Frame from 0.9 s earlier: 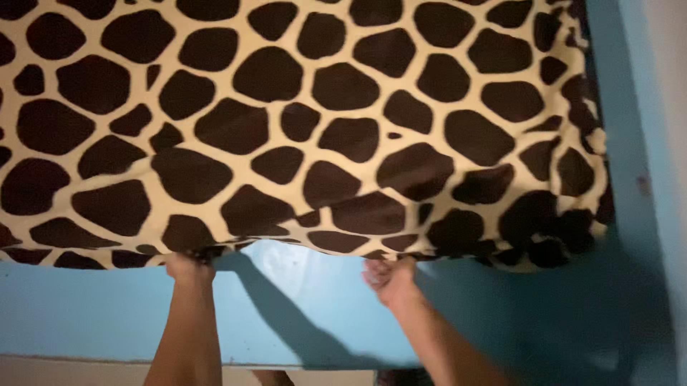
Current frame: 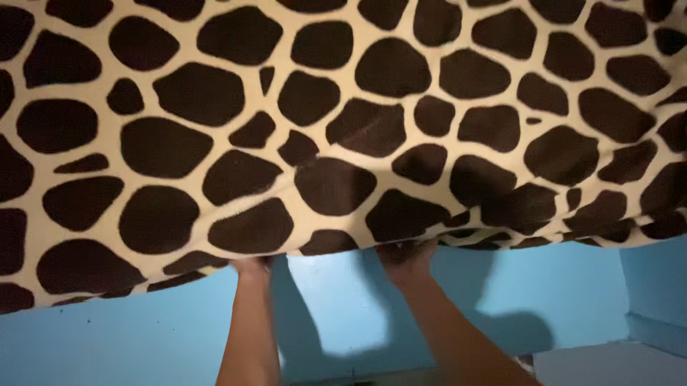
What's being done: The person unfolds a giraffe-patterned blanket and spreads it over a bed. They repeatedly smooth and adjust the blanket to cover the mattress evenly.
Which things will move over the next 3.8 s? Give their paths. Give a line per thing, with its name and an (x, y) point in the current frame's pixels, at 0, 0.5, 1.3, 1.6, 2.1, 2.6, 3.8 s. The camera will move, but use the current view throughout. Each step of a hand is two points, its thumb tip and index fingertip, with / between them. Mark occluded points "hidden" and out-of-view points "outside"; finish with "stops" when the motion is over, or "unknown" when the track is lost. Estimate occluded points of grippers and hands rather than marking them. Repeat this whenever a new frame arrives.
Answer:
giraffe-patterned blanket: (327, 113) (347, 112) (361, 106) (347, 94) (302, 64) stops
left hand: (223, 224)/(239, 211) (222, 218)/(240, 208) (197, 189)/(215, 178) (189, 225)/(200, 226) outside unknown
right hand: (436, 218)/(401, 208) (411, 228)/(372, 231) (382, 219)/(358, 220) (345, 243)/(344, 239) (336, 289)/(322, 235) unknown

